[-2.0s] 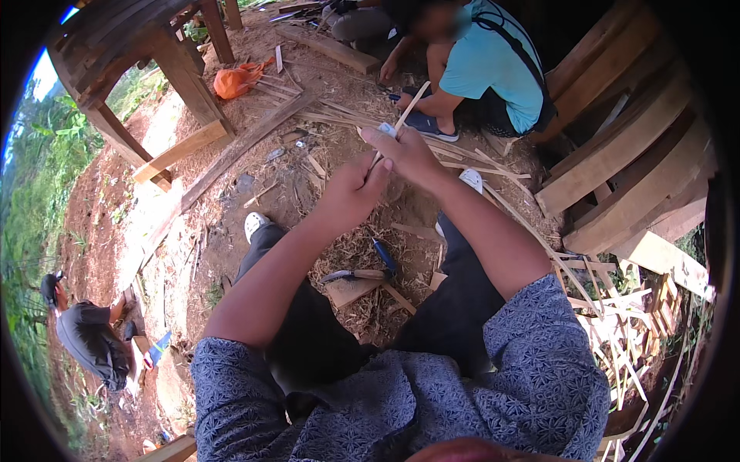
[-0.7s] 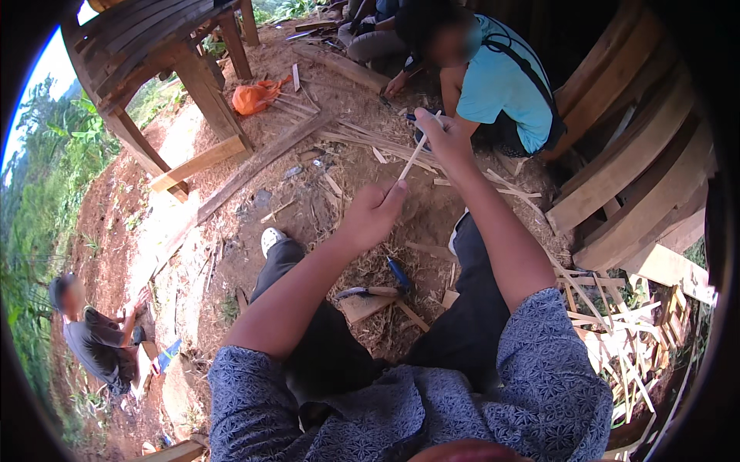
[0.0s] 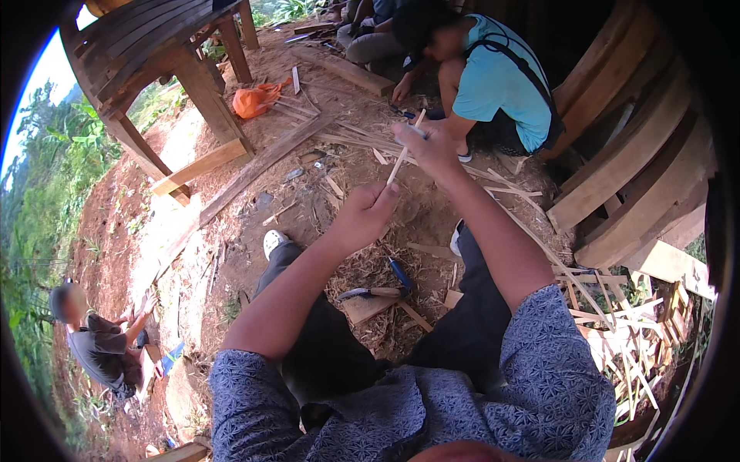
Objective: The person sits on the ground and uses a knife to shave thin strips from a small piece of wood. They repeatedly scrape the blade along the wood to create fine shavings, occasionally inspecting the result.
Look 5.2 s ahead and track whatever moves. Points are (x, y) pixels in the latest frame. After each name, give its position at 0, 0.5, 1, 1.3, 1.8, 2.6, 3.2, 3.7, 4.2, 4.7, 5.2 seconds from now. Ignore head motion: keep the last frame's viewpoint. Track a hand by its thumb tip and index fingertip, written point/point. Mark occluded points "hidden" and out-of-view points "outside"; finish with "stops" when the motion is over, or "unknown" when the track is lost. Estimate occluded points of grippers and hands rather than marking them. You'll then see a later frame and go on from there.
thin pale wooden strip: (401, 157) (407, 161) (416, 167) (416, 167) (422, 157) (417, 153) (413, 150) (414, 151) (414, 153) (411, 153) (407, 150)
small folded grey sandpaper piece: (416, 133) (397, 166) (435, 123) (436, 128) (421, 145) (432, 130) (401, 152) (413, 131) (434, 102) (420, 120) (396, 158)
left hand: (394, 189)/(389, 215) (400, 191)/(390, 213) (405, 196)/(393, 215) (405, 191)/(390, 207) (401, 184)/(392, 192) (399, 179)/(394, 183) (395, 179)/(389, 187) (398, 178)/(396, 198) (401, 179)/(389, 201) stops
right hand: (394, 134)/(399, 150) (388, 148)/(397, 167) (419, 118)/(418, 138) (422, 122)/(423, 138) (414, 130)/(419, 157) (425, 113)/(427, 135) (399, 131)/(404, 149) (414, 118)/(415, 136) (423, 101)/(423, 125) (406, 123)/(416, 143) (399, 126)/(412, 147)

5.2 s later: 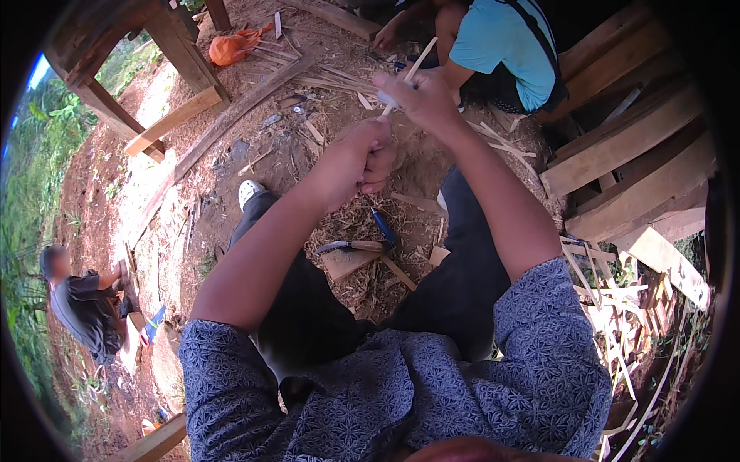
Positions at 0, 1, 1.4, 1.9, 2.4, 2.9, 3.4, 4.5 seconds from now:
thin pale wooden strip: (401, 89) (409, 103) (401, 96) (401, 96) (406, 110) (400, 99) (399, 96) (394, 91)
small folded grey sandpaper piece: (387, 98) (421, 59) (385, 107) (388, 101) (409, 67) (425, 51) (410, 63) (398, 72)
left hand: (388, 123)/(374, 147) (399, 132)/(381, 159) (395, 138)/(374, 163) (400, 143)/(379, 166) (398, 148)/(380, 171) (389, 131)/(385, 154) (388, 131)/(386, 154) (383, 132)/(375, 155)
right hand: (393, 62)/(406, 88) (413, 56)/(415, 78) (384, 81)/(391, 99) (387, 72)/(393, 92) (398, 66)/(405, 90) (402, 61)/(405, 81) (402, 66)/(407, 81) (393, 67)/(396, 87)

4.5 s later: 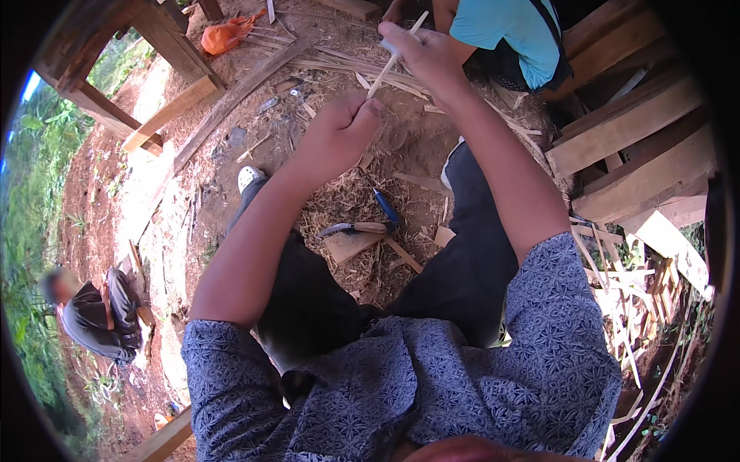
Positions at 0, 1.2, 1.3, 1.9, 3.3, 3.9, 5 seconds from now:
thin pale wooden strip: (387, 67) (397, 64) (399, 62) (399, 65) (401, 79) stops
small folded grey sandpaper piece: (391, 47) (409, 52) (387, 70) (417, 34) (392, 83) (389, 85) (386, 82)
left hand: (377, 110)/(371, 134) (380, 102)/(378, 103) (378, 102)/(376, 103) (377, 95)/(386, 111) (380, 105)/(377, 120) (384, 109)/(383, 123) (380, 107)/(375, 115)
right hand: (385, 43)/(390, 64) (388, 42)/(392, 69) (373, 56)/(379, 83) (414, 21)/(409, 43) (374, 79)/(390, 102) (380, 68)/(389, 85) (384, 57)/(396, 87)

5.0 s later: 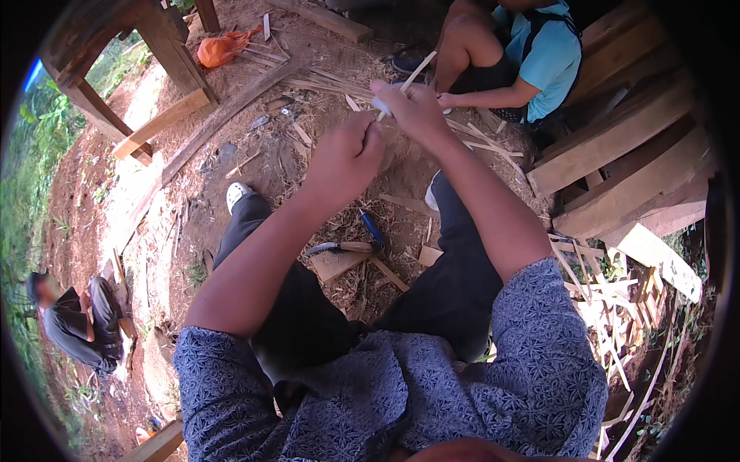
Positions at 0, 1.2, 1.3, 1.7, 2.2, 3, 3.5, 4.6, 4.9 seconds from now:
small folded grey sandpaper piece: (383, 105) (435, 49) (389, 101) (425, 53) (390, 97) (380, 103) (369, 122) (390, 78) (411, 59)
left hand: (377, 129)/(372, 137) (384, 128)/(382, 140) (380, 131)/(380, 142) (382, 134)/(382, 150) (379, 130)/(383, 147) (380, 139)/(376, 154) (377, 137)/(368, 152) (384, 139)/(368, 156) (392, 142)/(376, 160)
right hand: (383, 81)/(391, 110) (414, 51)/(416, 85) (383, 80)/(395, 113) (428, 37)/(426, 72) (382, 78)/(404, 108) (383, 69)/(390, 94) (372, 78)/(380, 97) (383, 59)/(389, 84) (396, 55)/(393, 77)

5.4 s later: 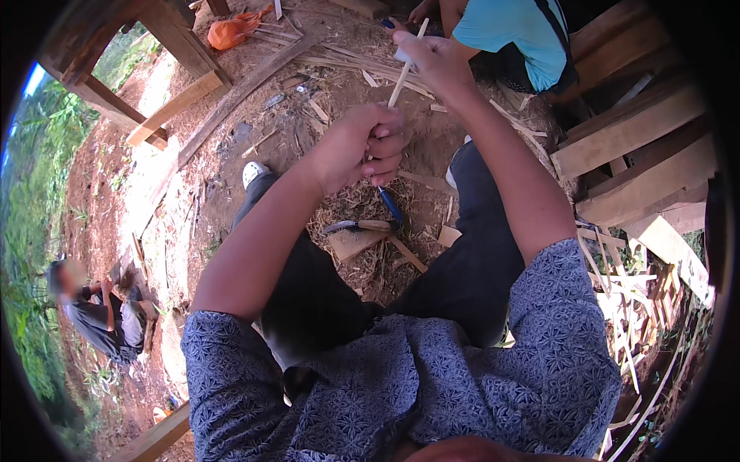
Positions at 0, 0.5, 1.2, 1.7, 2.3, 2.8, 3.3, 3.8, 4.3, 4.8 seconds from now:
thin pale wooden strip: (402, 77) (415, 76) (432, 65) (423, 59) (417, 62) (423, 56) (431, 67) (401, 118) (369, 61) (382, 44)
small folded grey sandpaper piece: (404, 54) (426, 44) (446, 32) (399, 71) (401, 73) (416, 62) (419, 47) (405, 129) (450, 58) (501, 47)
left hand: (396, 118)/(377, 136) (382, 104)/(391, 134) (394, 113)/(390, 140) (388, 110)/(391, 132) (392, 104)/(397, 121) (405, 103)/(412, 123) (419, 114)/(428, 139) (366, 87)/(360, 42) (301, 75)/(296, 66) (315, 83)/(307, 72)
right hand: (397, 38)/(402, 59) (428, 26)/(428, 48) (441, 15)/(436, 43) (398, 48)/(394, 70) (383, 70)/(394, 84) (392, 67)/(407, 74) (411, 38)/(417, 60) (385, 138)/(411, 137) (435, 78)/(439, 55) (468, 23)/(458, 30)

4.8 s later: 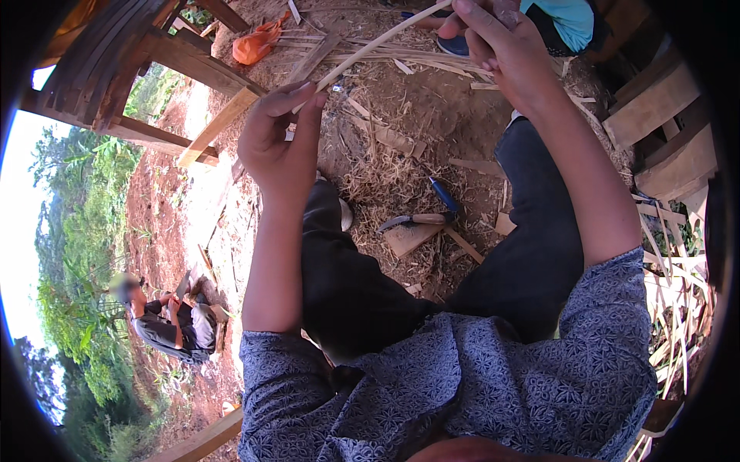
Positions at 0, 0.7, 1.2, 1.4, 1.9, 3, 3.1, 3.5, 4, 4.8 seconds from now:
thin pale wooden strip: (372, 45) (387, 37) (388, 38) (392, 41) (393, 44) (393, 43) (392, 44) (391, 45) (389, 51) (407, 70)
small folded grey sandpaper piece: (506, 15) (523, 7) (521, 4) (521, 1) outside (519, 0) (519, 0) (518, 1) (505, 3) (437, 45)
left hand: (318, 102)/(306, 94) (325, 99)/(312, 90) (324, 100)/(312, 93) (326, 101)/(313, 94) (325, 101)/(315, 94) (325, 101)/(313, 90) (325, 101)/(313, 90) (325, 101)/(313, 91) (340, 95)/(321, 73) (400, 102)/(419, 113)
right hand: outside/(453, 6) outside/(479, 0) outside/(479, 5) outside/(486, 13) outside/(486, 19) outside/(484, 13) outside/(483, 11) outside/(485, 6) (469, 2)/(471, 31) (412, 60)/(419, 64)

